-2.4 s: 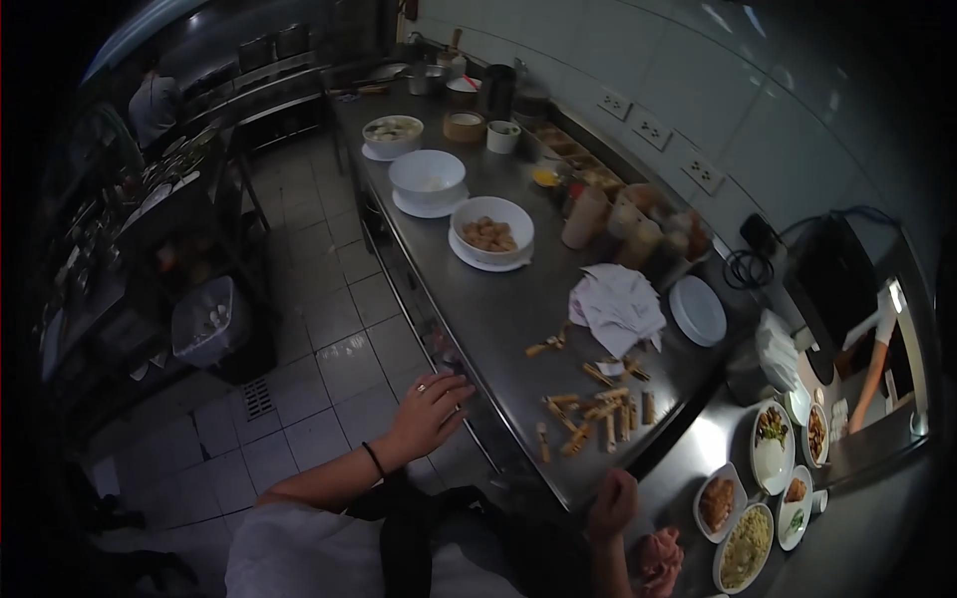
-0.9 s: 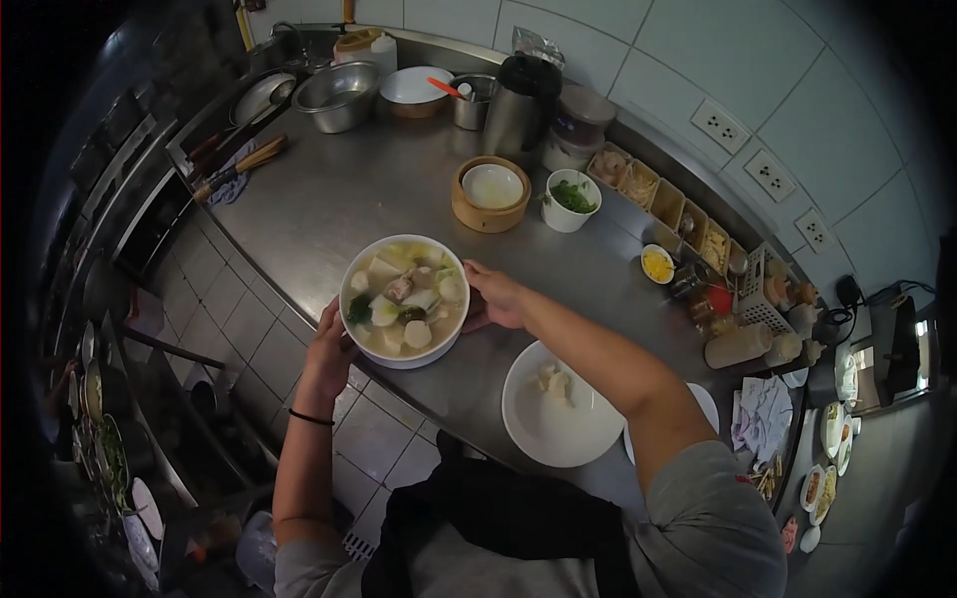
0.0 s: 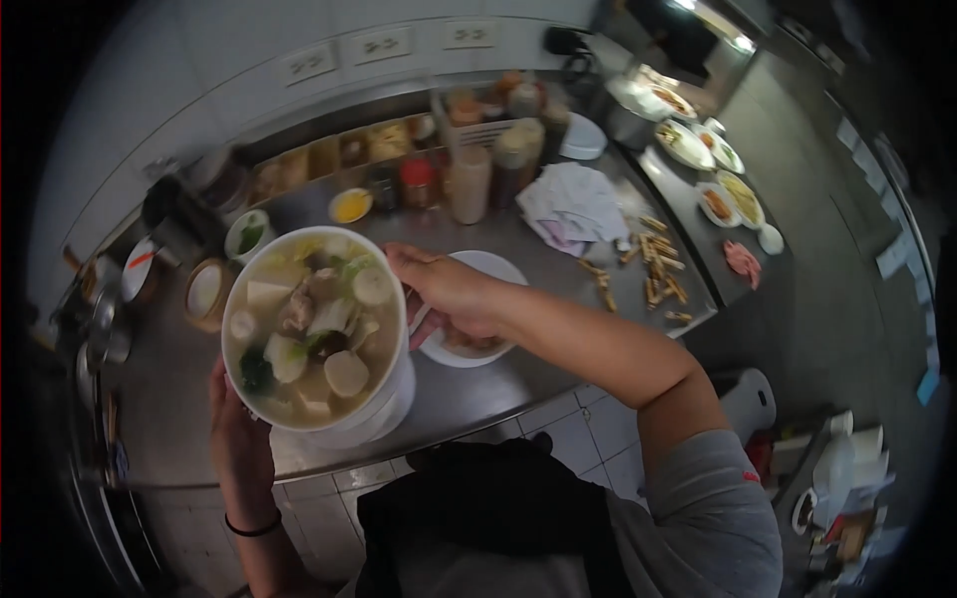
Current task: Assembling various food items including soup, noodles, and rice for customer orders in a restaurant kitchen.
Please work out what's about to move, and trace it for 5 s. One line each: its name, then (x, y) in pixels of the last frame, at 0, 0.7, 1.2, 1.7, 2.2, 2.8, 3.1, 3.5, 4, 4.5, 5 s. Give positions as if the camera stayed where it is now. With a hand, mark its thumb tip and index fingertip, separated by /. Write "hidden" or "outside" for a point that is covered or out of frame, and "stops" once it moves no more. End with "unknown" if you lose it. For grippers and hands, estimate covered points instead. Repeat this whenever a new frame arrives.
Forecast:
large white bowl of soup on an underplate: (314, 329) (783, 266) (765, 248) (744, 243) (729, 249) (739, 248) (741, 249) (743, 247) (753, 247) stops
crumpled pink cloth: (742, 262) (742, 262) (742, 262) (742, 262) (748, 268) (767, 246) stops
left hand: (236, 375)/(242, 347) (682, 261)/(677, 255) (696, 251)/(690, 246) (676, 249)/(669, 243) (673, 282)/(663, 274) (686, 282)/(676, 275) (691, 287)/(679, 276) (694, 285)/(684, 273) (711, 286)/(700, 274) (726, 290)/(707, 276) (737, 292)/(710, 280)
right hand: (390, 252)/(373, 267) (760, 273)/(741, 269) (749, 267)/(734, 265) (739, 256)/(729, 247) (750, 281)/(752, 274) (762, 242)/(763, 232) stops

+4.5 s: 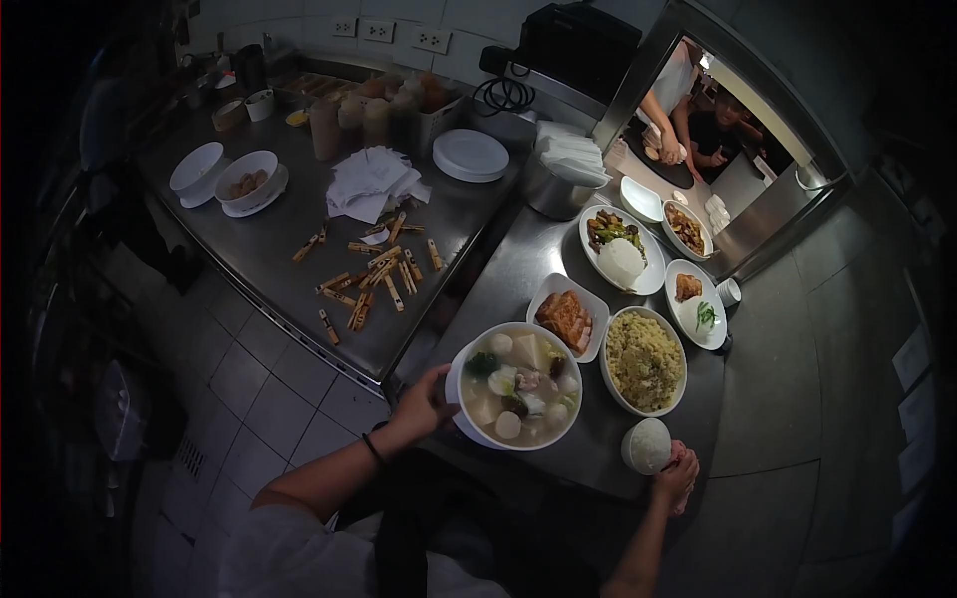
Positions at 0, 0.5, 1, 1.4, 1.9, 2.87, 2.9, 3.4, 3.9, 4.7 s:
large white bowl of soup on an underplate: (517, 386) (529, 393) (540, 396) (553, 397) (567, 398) (559, 389) stops
crumpled pink cloth: (679, 474) (679, 475) (679, 473) (679, 473) (679, 473) (653, 432) stops
small white bowl of rice: (646, 446) (646, 446) (646, 446) (646, 446) (646, 446) (646, 446) (646, 446) (646, 446) (635, 428) (728, 411)
white paper order slip: hidden hidden hidden hidden hidden (386, 177) (387, 176) (390, 156) (340, 132) (391, 158)
left hand: (457, 409)/(450, 370) (475, 433)/(453, 380) (486, 459)/(459, 399) (489, 482)/(478, 415) (503, 493)/(502, 427) (369, 188)/(366, 174) (371, 187)/(369, 173) (368, 154)/(365, 157) (334, 145)/(333, 145) (375, 152)/(387, 139)
right hand: (675, 461)/(688, 451) (675, 462)/(689, 451) (675, 461)/(689, 451) (676, 463)/(689, 452) (677, 465)/(691, 453) (710, 474)/(705, 470) (709, 476)/(705, 473) (682, 456)/(681, 452) (652, 445)/(674, 433) (722, 430)/(763, 394)

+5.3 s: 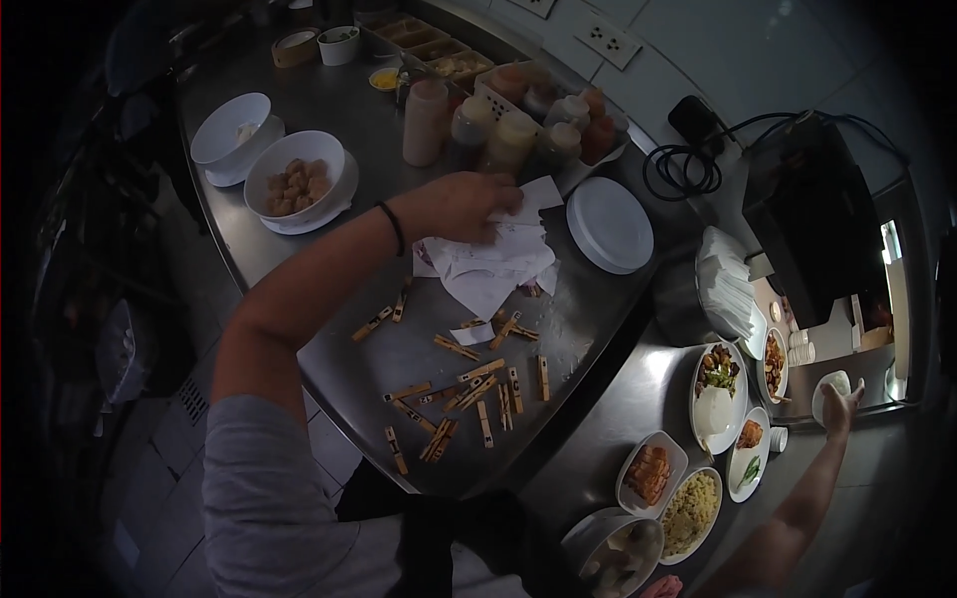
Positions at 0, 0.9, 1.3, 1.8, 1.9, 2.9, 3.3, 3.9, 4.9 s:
small white bowl of rice: (831, 396) (820, 362) (818, 358) (816, 338) (817, 338) hidden hidden (883, 439) hidden
white paper order slip: (532, 197) (529, 197) (525, 195) (496, 238) (496, 238) (496, 238) (496, 238) hidden hidden
left hand: (492, 219)/(508, 213) (479, 232)/(507, 208) (474, 229)/(501, 207) (466, 280)/(511, 278) (451, 281)/(501, 275) (416, 203)/(437, 156) (383, 208)/(399, 154) (669, 426)/(708, 381) unknown
right hand: (829, 389)/(858, 378) (817, 357)/(850, 342) (815, 350)/(849, 336) (804, 338)/(842, 333) (805, 339)/(843, 336) (666, 173)/(715, 145) (674, 140)/(725, 100) unknown

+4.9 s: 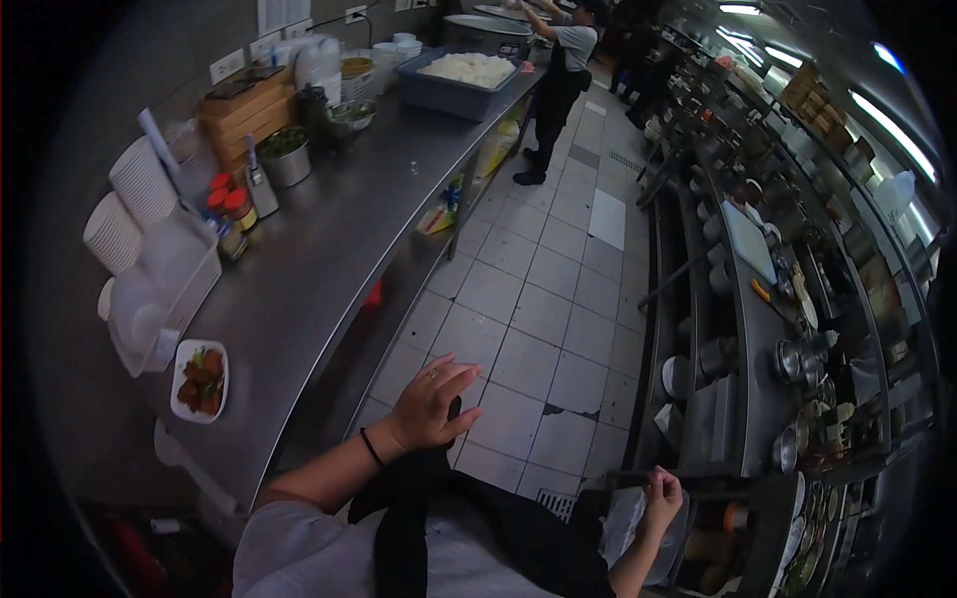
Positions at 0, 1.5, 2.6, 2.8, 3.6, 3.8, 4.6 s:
small empty white bowl: hidden (393, 55) (535, 71) (534, 74) (533, 63) stops
left hand: (476, 412)/(473, 370) (399, 60)/(396, 63) (551, 61)/(552, 55) (545, 68)/(541, 60) (539, 56)/(531, 45) (539, 55)/(531, 43) (532, 58)/(518, 49)
right hand: (658, 474)/(657, 474) (579, 98)/(579, 100) (543, 74)/(537, 74) (540, 76)/(539, 76) stops

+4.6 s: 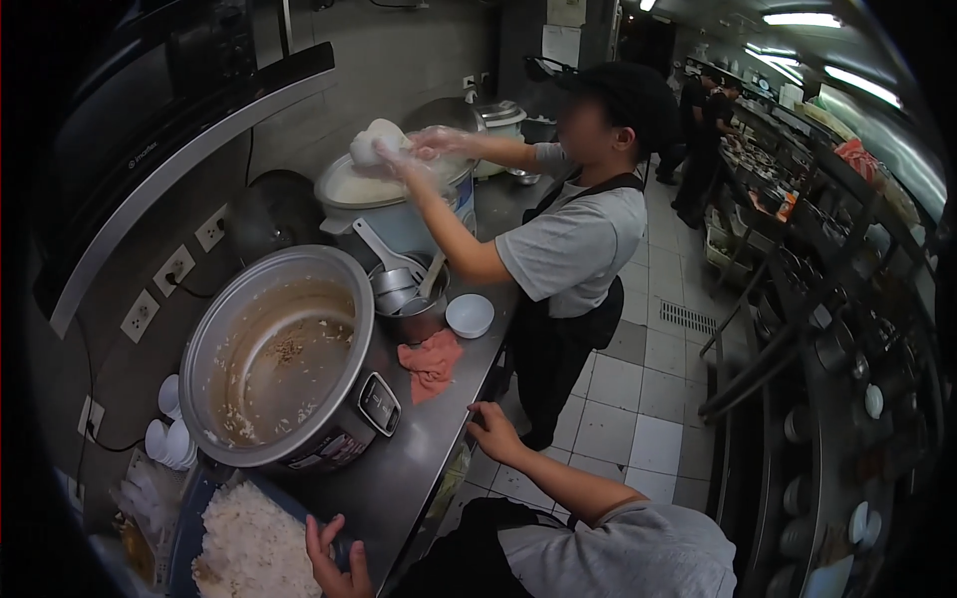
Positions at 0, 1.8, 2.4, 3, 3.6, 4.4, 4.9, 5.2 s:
small white bowl of rice: (378, 145) (368, 257) hidden hidden hidden hidden hidden hidden
left hand: (358, 546)/(311, 516) (244, 334)/(281, 301) unknown
right hand: (467, 427)/(471, 408) (356, 249)/(350, 272) unknown

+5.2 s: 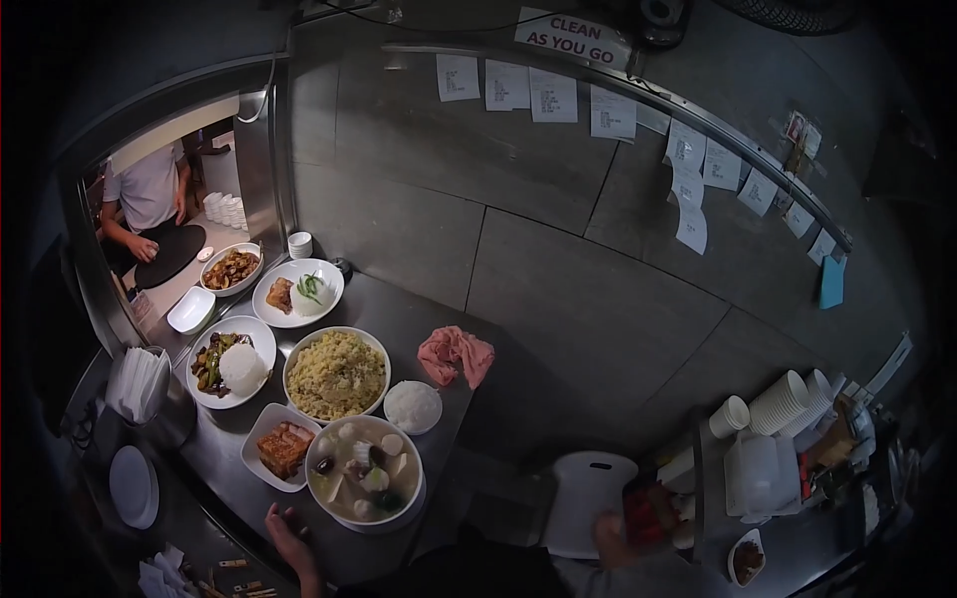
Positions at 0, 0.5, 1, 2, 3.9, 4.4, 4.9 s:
right hand: (595, 492)/(587, 498) (559, 185)/(576, 165) (536, 125)/(542, 99) (540, 121)/(540, 90) (536, 154)/(547, 115) (535, 154)/(547, 114) (535, 160)/(544, 122)

